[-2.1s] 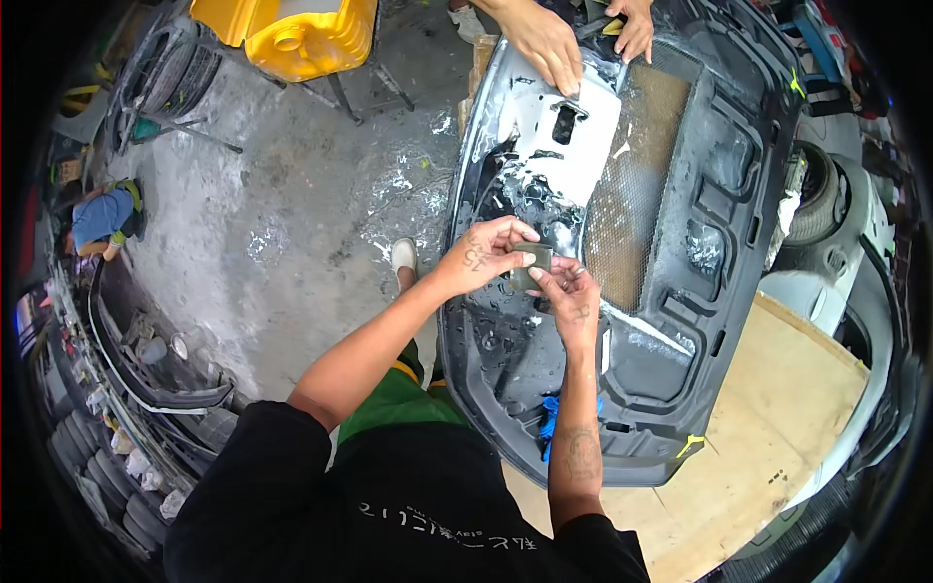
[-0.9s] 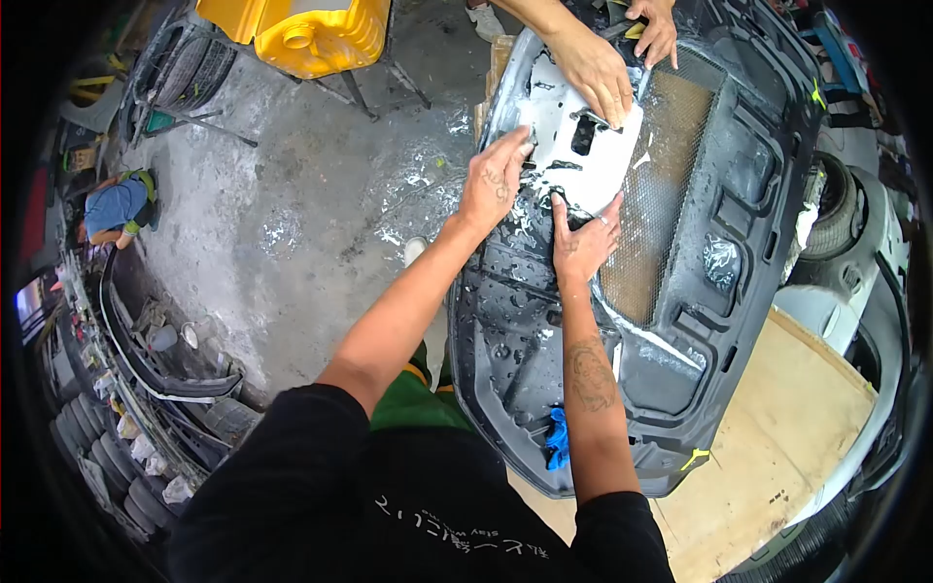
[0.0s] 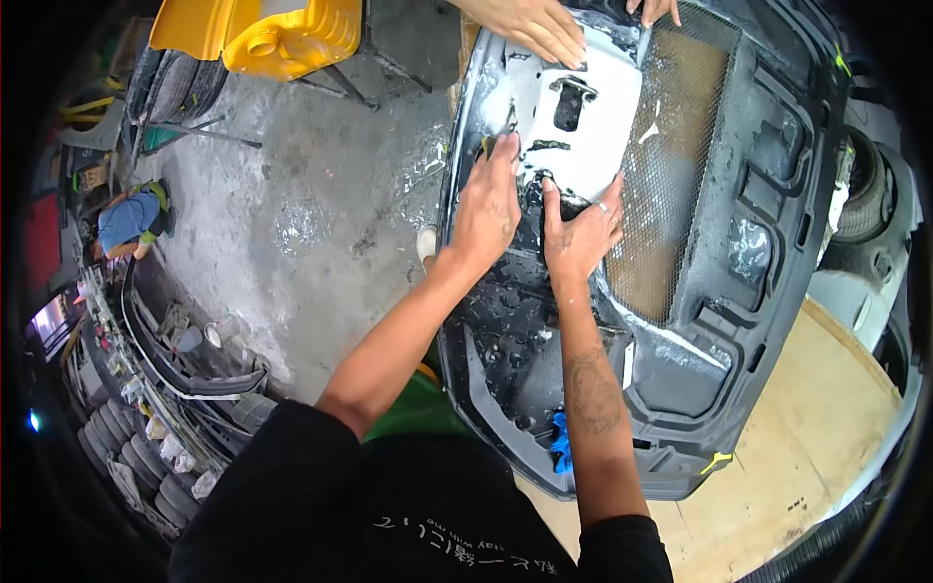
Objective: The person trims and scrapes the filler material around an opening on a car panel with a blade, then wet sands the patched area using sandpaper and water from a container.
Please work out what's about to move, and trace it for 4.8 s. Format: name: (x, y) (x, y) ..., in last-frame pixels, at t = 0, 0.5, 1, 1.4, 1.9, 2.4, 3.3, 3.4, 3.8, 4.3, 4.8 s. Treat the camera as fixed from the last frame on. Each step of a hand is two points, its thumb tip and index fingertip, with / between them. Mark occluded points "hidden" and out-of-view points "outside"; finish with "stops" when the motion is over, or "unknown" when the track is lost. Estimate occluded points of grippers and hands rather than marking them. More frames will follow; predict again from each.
left hand: (509, 163)/(511, 132) (508, 157)/(508, 130) (504, 157)/(503, 121) (510, 161)/(506, 130) (513, 147)/(508, 119) (513, 155)/(506, 126) (517, 157)/(514, 130) (514, 152)/(511, 125) (518, 152)/(516, 128) (522, 133)/(520, 111) (518, 146)/(515, 121)

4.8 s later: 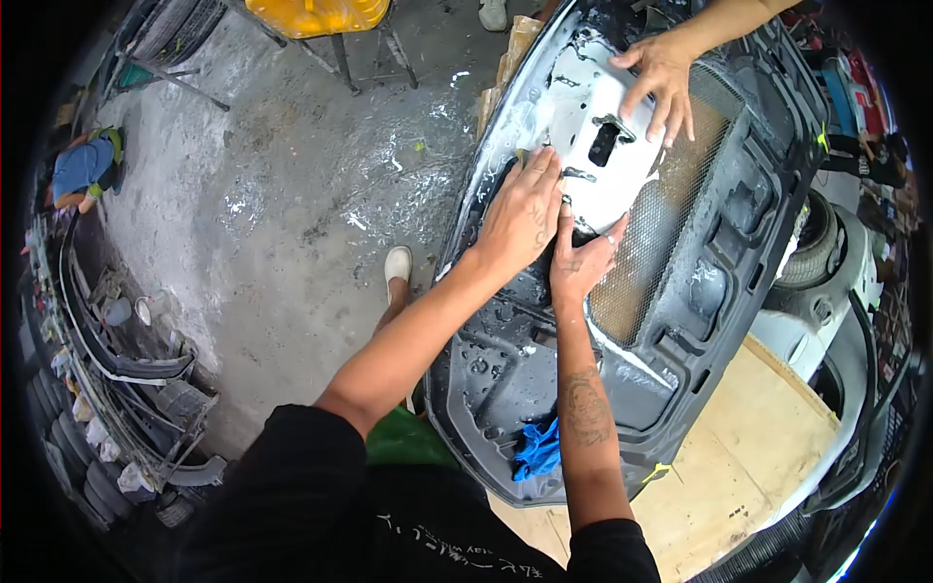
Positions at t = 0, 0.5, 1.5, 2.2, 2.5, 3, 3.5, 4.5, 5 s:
left hand: (559, 169)/(556, 145) (551, 187)/(548, 163) (544, 185)/(549, 157) (533, 185)/(549, 156) (536, 169)/(548, 143) (540, 165)/(550, 140) (554, 179)/(557, 157) (560, 184)/(561, 161) (566, 188)/(569, 159)

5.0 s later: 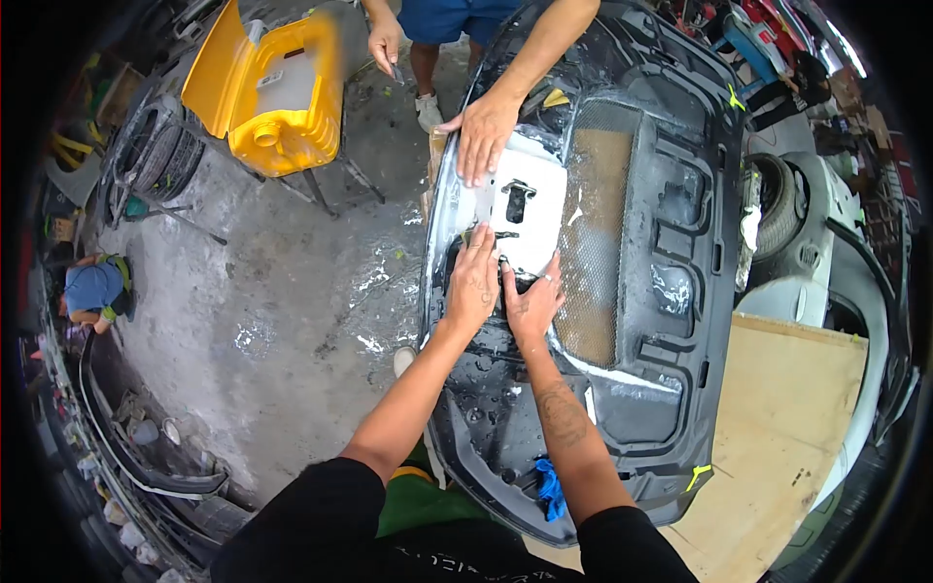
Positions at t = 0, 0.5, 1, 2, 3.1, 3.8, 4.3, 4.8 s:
folded gray-green sandpaper: (468, 236) (465, 237) hidden hidden hidden (270, 82) (282, 93) (430, 242)
left hand: (492, 248)/(488, 226) (493, 244)/(488, 223) (486, 233)/(482, 218) (481, 244)/(479, 230) (419, 272)/(427, 255) (306, 96)/(304, 105) (293, 89)/(297, 92) (442, 233)/(445, 239)
right hand: (505, 265)/(560, 250) (505, 264)/(561, 249) (504, 265)/(560, 250) (503, 266)/(559, 253) (504, 265)/(560, 251) (512, 261)/(566, 253) (533, 264)/(565, 252) (502, 266)/(564, 253)

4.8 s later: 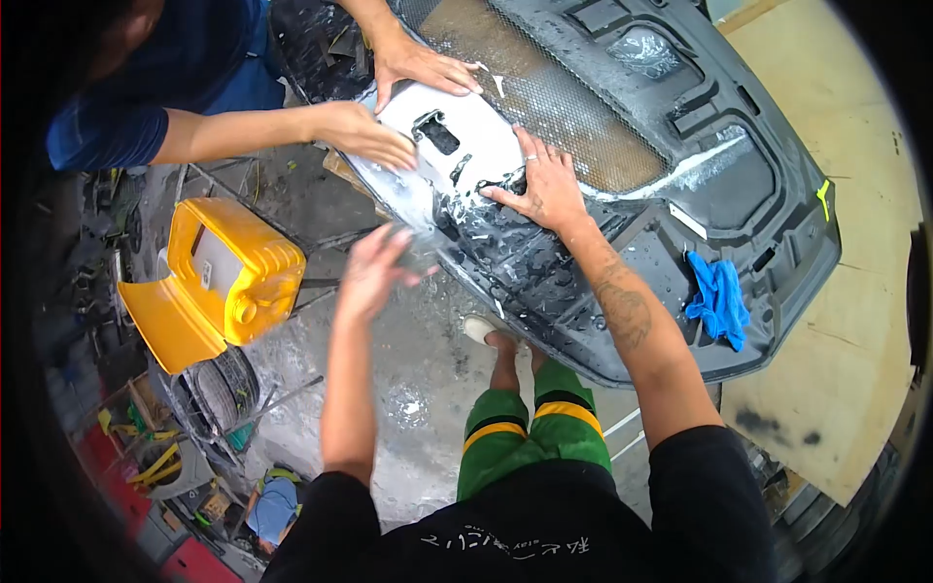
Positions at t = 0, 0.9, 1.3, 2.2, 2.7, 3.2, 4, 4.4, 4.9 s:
folded gray-green sandpaper: (408, 246) (468, 215) (462, 205) (472, 200) (473, 202) (467, 201) (469, 207) (471, 194) (474, 201)
left hand: (407, 230)/(417, 228) (486, 208)/(479, 204) (477, 199)/(463, 200) (480, 195)/(473, 198) (479, 197)/(471, 201) (476, 198)/(467, 200) (474, 193)/(466, 195) (479, 194)/(472, 193) (480, 199)/(472, 201)
right hand: (486, 191)/(521, 123) (525, 158)/(537, 144) (497, 180)/(526, 133) (497, 181)/(523, 131) (499, 180)/(524, 131) (500, 177)/(523, 132) stops

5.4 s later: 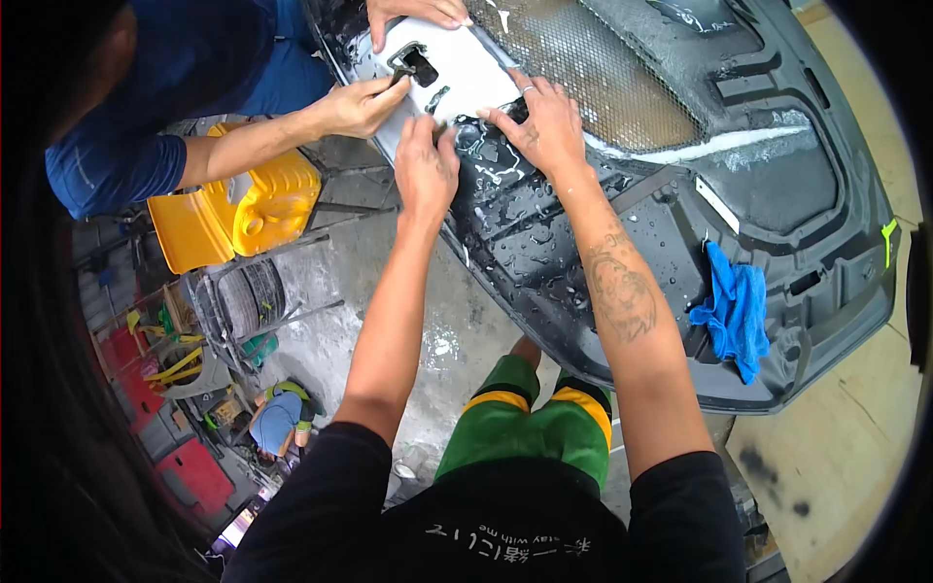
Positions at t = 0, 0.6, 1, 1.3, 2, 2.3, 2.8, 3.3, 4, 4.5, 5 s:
folded gray-green sandpaper: (439, 130) (443, 140) (441, 139) (439, 134) (455, 115) (451, 130) (433, 135) (434, 124) (440, 124) (458, 110) (482, 104)
left hand: (451, 127)/(438, 128) (453, 126)/(441, 124) (450, 126)/(438, 127) (449, 128)/(437, 128) (463, 112)/(451, 116) (465, 121)/(451, 125) (446, 132)/(438, 129) (447, 116)/(438, 119) (448, 117)/(440, 117) (465, 108)/(459, 104) (490, 104)/(480, 99)
right hand: (482, 113)/(515, 68) (483, 110)/(517, 67) (483, 111)/(514, 68) (485, 110)/(514, 67) (499, 97)/(514, 68) (509, 90)/(512, 71) (517, 84)/(518, 77) (519, 85)/(522, 82) (522, 81)/(525, 84) (529, 75)/(534, 96) (536, 74)/(534, 100)

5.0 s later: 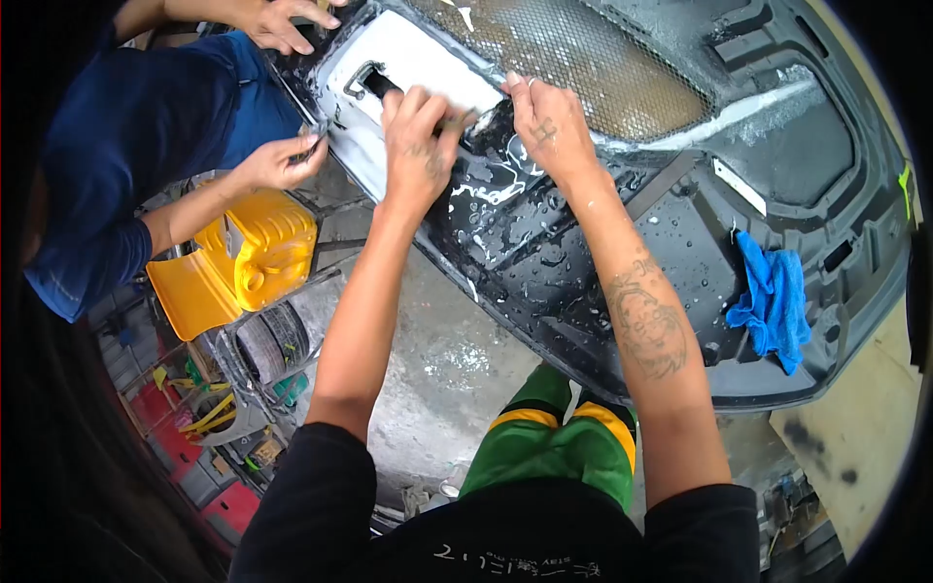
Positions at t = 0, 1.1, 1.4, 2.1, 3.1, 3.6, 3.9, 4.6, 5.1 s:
folded gray-green sandpaper: (459, 118) (455, 109) (446, 123) (468, 69) (242, 237) (347, 148) (378, 147) (387, 184) outside
left hand: (468, 116)/(455, 113) (465, 108)/(450, 106) (455, 119)/(439, 119) (486, 63)/(462, 63) (246, 227)/(254, 219) (341, 133)/(354, 118) (386, 132)/(390, 130) (365, 214)/(393, 162) (379, 17)/outside
right hand: (513, 72)/(517, 102) (519, 74)/(519, 87) (521, 72)/(519, 93) (520, 70)/(519, 96) (527, 51)/(553, 76) (489, 89)/(512, 68) (433, 139)/(454, 118) (415, 175)/(432, 180) (509, 80)/(526, 78)

